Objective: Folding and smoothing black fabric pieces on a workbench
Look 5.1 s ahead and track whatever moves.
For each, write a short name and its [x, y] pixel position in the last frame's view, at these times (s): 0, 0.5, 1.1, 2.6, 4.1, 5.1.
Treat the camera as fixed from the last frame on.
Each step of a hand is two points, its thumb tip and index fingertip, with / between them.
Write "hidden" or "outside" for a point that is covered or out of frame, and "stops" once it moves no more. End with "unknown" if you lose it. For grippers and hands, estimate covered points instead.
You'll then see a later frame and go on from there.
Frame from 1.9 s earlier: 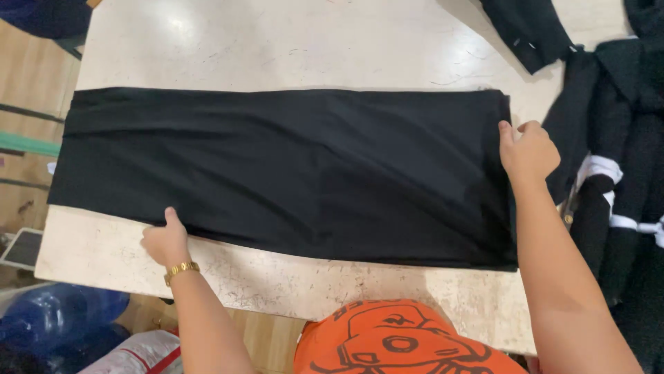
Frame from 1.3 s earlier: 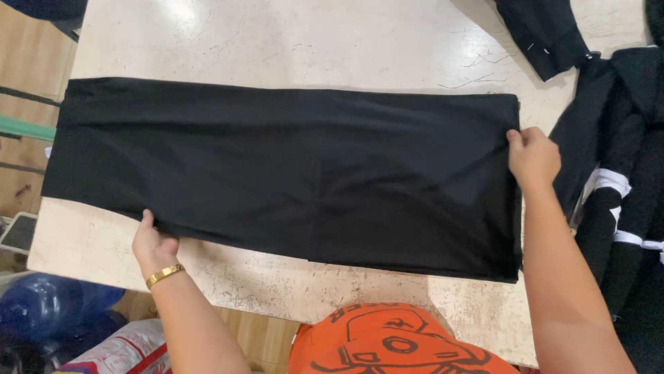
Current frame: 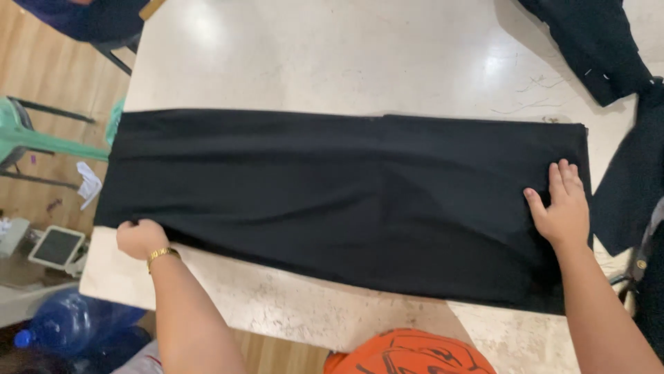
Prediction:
long folded black fabric: [353, 199] [350, 197] [347, 192] [325, 182] [328, 189] [332, 188]
left hand: [138, 228]/[137, 226] [108, 190]/[99, 189] [58, 217]/[57, 223] [40, 225]/[52, 213] [135, 173]/[122, 166] [115, 185]/[103, 187]
right hand: [530, 192]/[554, 165] [528, 189]/[550, 162] [527, 189]/[550, 160] [523, 187]/[545, 160] stops

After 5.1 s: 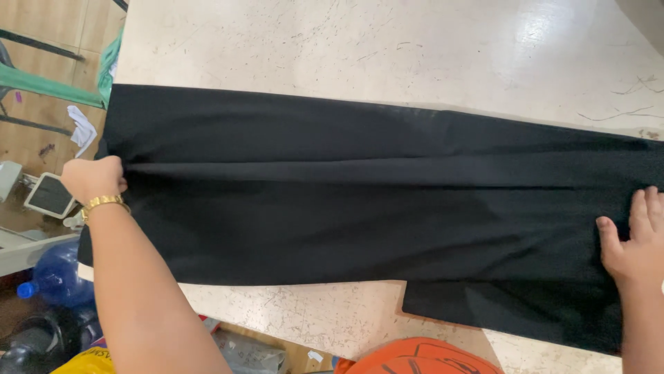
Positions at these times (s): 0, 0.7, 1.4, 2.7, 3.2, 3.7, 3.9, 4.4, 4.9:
long folded black fabric: [368, 195] [380, 179] [393, 175] [406, 183] [407, 179] [417, 183] [449, 182] [428, 198] [431, 216]
left hand: [111, 168]/[97, 170] [105, 55]/[98, 49] [419, 122]/[421, 109] [434, 142]/[442, 146] [451, 114]/[444, 124] [447, 106]/[445, 103] [440, 157]/[432, 129] [391, 273]/[394, 278] [377, 266]/[343, 255]
right hand: [603, 219]/[639, 191] [613, 223]/[653, 193] [623, 154]/[622, 145] [654, 164]/[646, 156] [657, 165]/[646, 159] outside outside [622, 361]/[636, 354] outside

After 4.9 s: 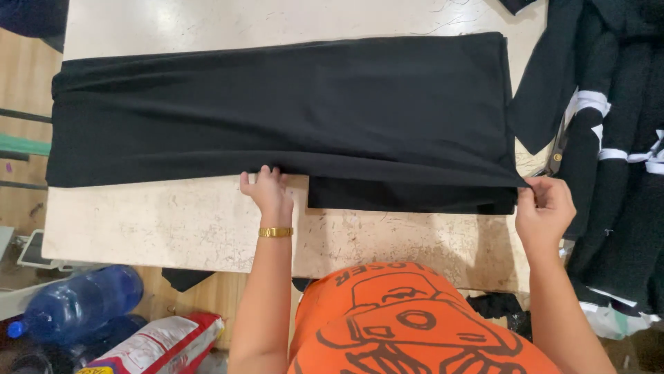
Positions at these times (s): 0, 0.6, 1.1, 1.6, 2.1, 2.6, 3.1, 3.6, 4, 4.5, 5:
long folded black fabric: [290, 114] [295, 125] [294, 136] [291, 139] stops
left hand: [266, 169]/[245, 173] [253, 189]/[253, 198] [262, 212]/[260, 226] [267, 215]/[267, 227] [305, 224]/[311, 216] [303, 219]/[311, 211] [321, 223]/[321, 213] [333, 225]/[329, 210] [343, 217]/[328, 203] [298, 221]/[305, 216] [316, 225]/[317, 217]
right hand: [530, 190]/[529, 184] [528, 209]/[524, 204] [523, 221]/[520, 213] [518, 223]/[516, 216] [510, 214]/[520, 230] [509, 215]/[519, 229] [492, 215]/[525, 210] [528, 178]/[531, 167] [543, 152]/[541, 139] [501, 202]/[527, 195] [330, 222]/[330, 218]

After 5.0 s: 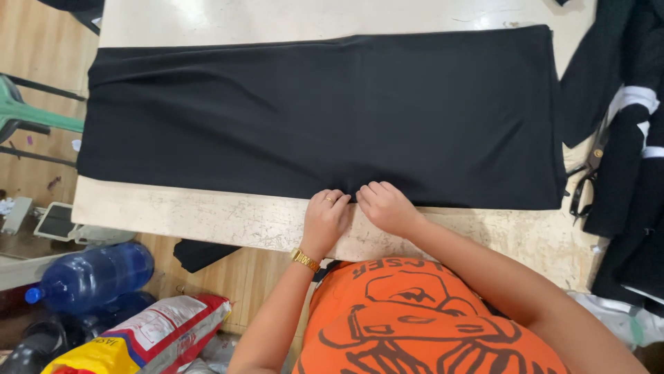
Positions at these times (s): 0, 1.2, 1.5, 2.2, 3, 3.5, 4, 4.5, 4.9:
long folded black fabric: [327, 119] [317, 106] [317, 106] [322, 114] [322, 125] [279, 125] [221, 122] [210, 111] [194, 100]
left hand: [348, 205]/[349, 197] [332, 170]/[331, 172] [341, 179]/[331, 173] [348, 188]/[344, 189] [341, 207]/[345, 202] [340, 211]/[341, 201] [333, 209]/[331, 211] [293, 161]/[292, 162] [280, 151]/[270, 140]
right hand: [362, 203]/[362, 199] [350, 172]/[349, 168] [353, 171]/[355, 167] [492, 211]/[495, 189] [543, 198]/[552, 197] [432, 36]/[433, 12] [245, 142]/[234, 113] [291, 169]/[281, 148] [279, 132]/[272, 124]

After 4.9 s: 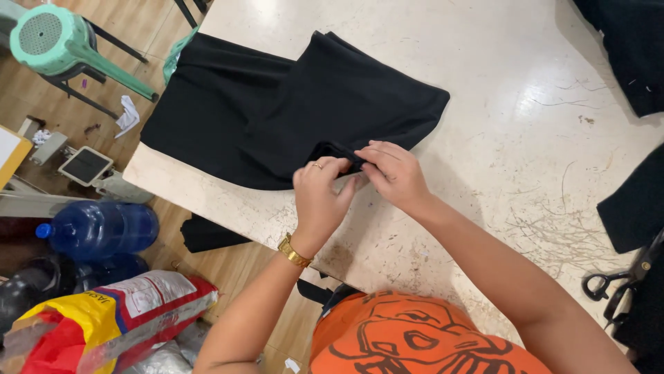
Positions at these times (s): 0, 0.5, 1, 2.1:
long folded black fabric: [299, 112] [294, 105] [307, 106] [286, 121]
left hand: [358, 178]/[353, 167] [360, 176]/[353, 167] [284, 141]/[288, 134] [211, 156]/[200, 146]
right hand: [363, 161]/[360, 153] [376, 163]/[369, 156] [417, 172]/[410, 169] [410, 173]/[403, 169]

